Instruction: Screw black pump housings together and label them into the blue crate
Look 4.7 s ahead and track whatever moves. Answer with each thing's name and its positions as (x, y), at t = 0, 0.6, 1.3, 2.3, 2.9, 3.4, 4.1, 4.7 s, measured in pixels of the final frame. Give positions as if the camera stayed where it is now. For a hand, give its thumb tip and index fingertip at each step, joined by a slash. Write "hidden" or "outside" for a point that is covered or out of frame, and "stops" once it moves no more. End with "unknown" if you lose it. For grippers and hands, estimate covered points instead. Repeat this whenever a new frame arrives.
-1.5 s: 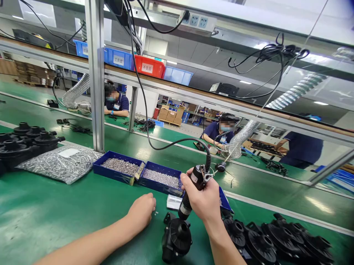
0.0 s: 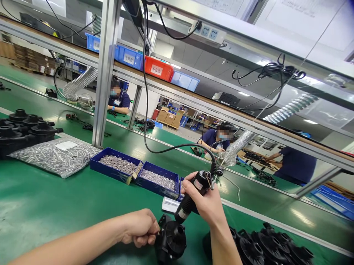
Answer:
black electric screwdriver: (192, 196) (198, 199) (195, 204) (190, 207) (188, 205) (190, 205) (191, 193) (192, 194)
left hand: (164, 237)/(151, 235) (172, 248)/(159, 244) (174, 241)/(159, 236) (168, 238)/(156, 233) (170, 241)/(161, 234) (173, 240)/(161, 234) (146, 213)/(149, 219) (156, 221)/(156, 225)
right hand: (183, 179)/(186, 182) (186, 194)/(190, 189) (185, 193)/(188, 191) (176, 204)/(180, 197) (174, 207)/(178, 198) (179, 208)/(182, 197) (181, 179)/(185, 181) (183, 178)/(188, 180)

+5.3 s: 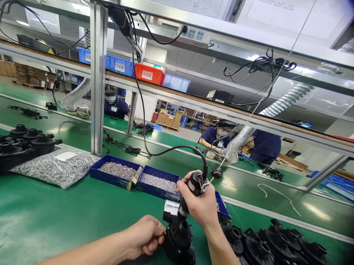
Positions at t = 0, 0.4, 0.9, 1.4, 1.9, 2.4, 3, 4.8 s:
black electric screwdriver: (190, 194) (190, 194) (199, 197) (193, 198) (188, 196) (186, 197) (187, 196) (189, 199)
left hand: (165, 235)/(160, 238) (181, 235)/(162, 236) (177, 233)/(165, 233) (179, 233)/(164, 235) (179, 232)/(166, 231) (179, 232)/(165, 230) (181, 244)/(176, 212) unknown
right hand: (178, 179)/(185, 181) (179, 181)/(181, 182) (190, 184)/(194, 184) (182, 186)/(186, 185) (176, 189)/(181, 186) (176, 193)/(181, 187) (176, 189)/(180, 185) (171, 170)/(179, 168)

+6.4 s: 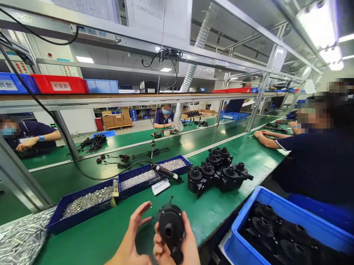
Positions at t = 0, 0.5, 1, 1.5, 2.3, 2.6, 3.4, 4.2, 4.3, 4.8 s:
black pump housing: (171, 227) (145, 228) (144, 231) (150, 230) (151, 228) (151, 228) (151, 228) (151, 228) (151, 228) (147, 234)
curled sheet of labels: (160, 187) (160, 187) (160, 187) (160, 187) (142, 202) (138, 205) (144, 205) (136, 200) (138, 199) (146, 199)
small silver label: hidden hidden hidden hidden hidden hidden hidden (143, 193) (159, 181) (162, 220)
left hand: (150, 257)/(146, 206) (131, 207)/(144, 209) (133, 207)/(147, 211) (144, 243)/(151, 220) (135, 200)/(136, 200) (134, 200)/(134, 205) (136, 202)/(134, 204) (134, 203)/(128, 198) (138, 219)/(133, 199) (148, 245)/(150, 213)
right hand: (183, 209)/(163, 222) (148, 243)/(130, 249) unknown

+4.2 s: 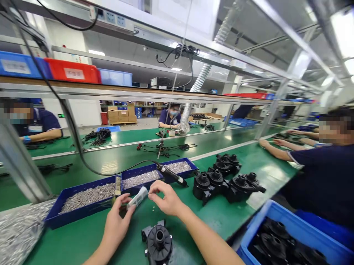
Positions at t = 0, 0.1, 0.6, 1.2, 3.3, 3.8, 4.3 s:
black pump housing: (158, 244) (158, 244) (153, 242) (152, 237) (212, 241) hidden hidden
curled sheet of labels: (137, 199) (140, 199) (148, 199) (148, 199) (148, 199) (148, 199) (143, 200)
small silver label: (148, 194) (165, 183) (167, 226) (159, 262) hidden hidden hidden
left hand: (137, 204)/(131, 197) (141, 222)/(136, 199) (151, 253)/(153, 216) (150, 249)/(153, 213) unknown
right hand: (152, 197)/(151, 198) (170, 207)/(166, 191) (168, 240)/(171, 212) (164, 245)/(170, 262) (213, 256)/(219, 247) unknown

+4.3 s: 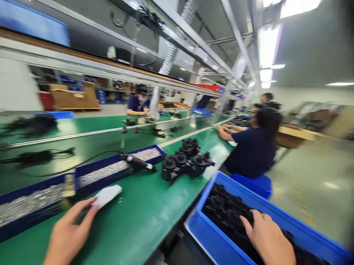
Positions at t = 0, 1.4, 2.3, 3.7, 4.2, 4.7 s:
black pump housing: (169, 169) (169, 169) (169, 169) (169, 165) (144, 209) (119, 231)
curled sheet of labels: (106, 196) (122, 236) (124, 231) (89, 202) (79, 211) (79, 211)
small silver label: hidden hidden (132, 199) hidden (139, 186) (130, 214)
small silver label: hidden hidden hidden hidden (153, 161) (141, 175)
small silver label: hidden hidden hidden hidden (162, 159) (152, 171)
left hand: (101, 209)/(97, 204) (118, 224)/(115, 236) (113, 223)/(115, 223) (90, 211)/(87, 196) (119, 244)/(114, 220) (117, 247)/(109, 230)
right hand: (237, 215)/(240, 215) (135, 224)/(129, 223) (133, 220)/(134, 203) (157, 168)/(164, 154) (148, 189)/(162, 164) (138, 203)/(152, 176)

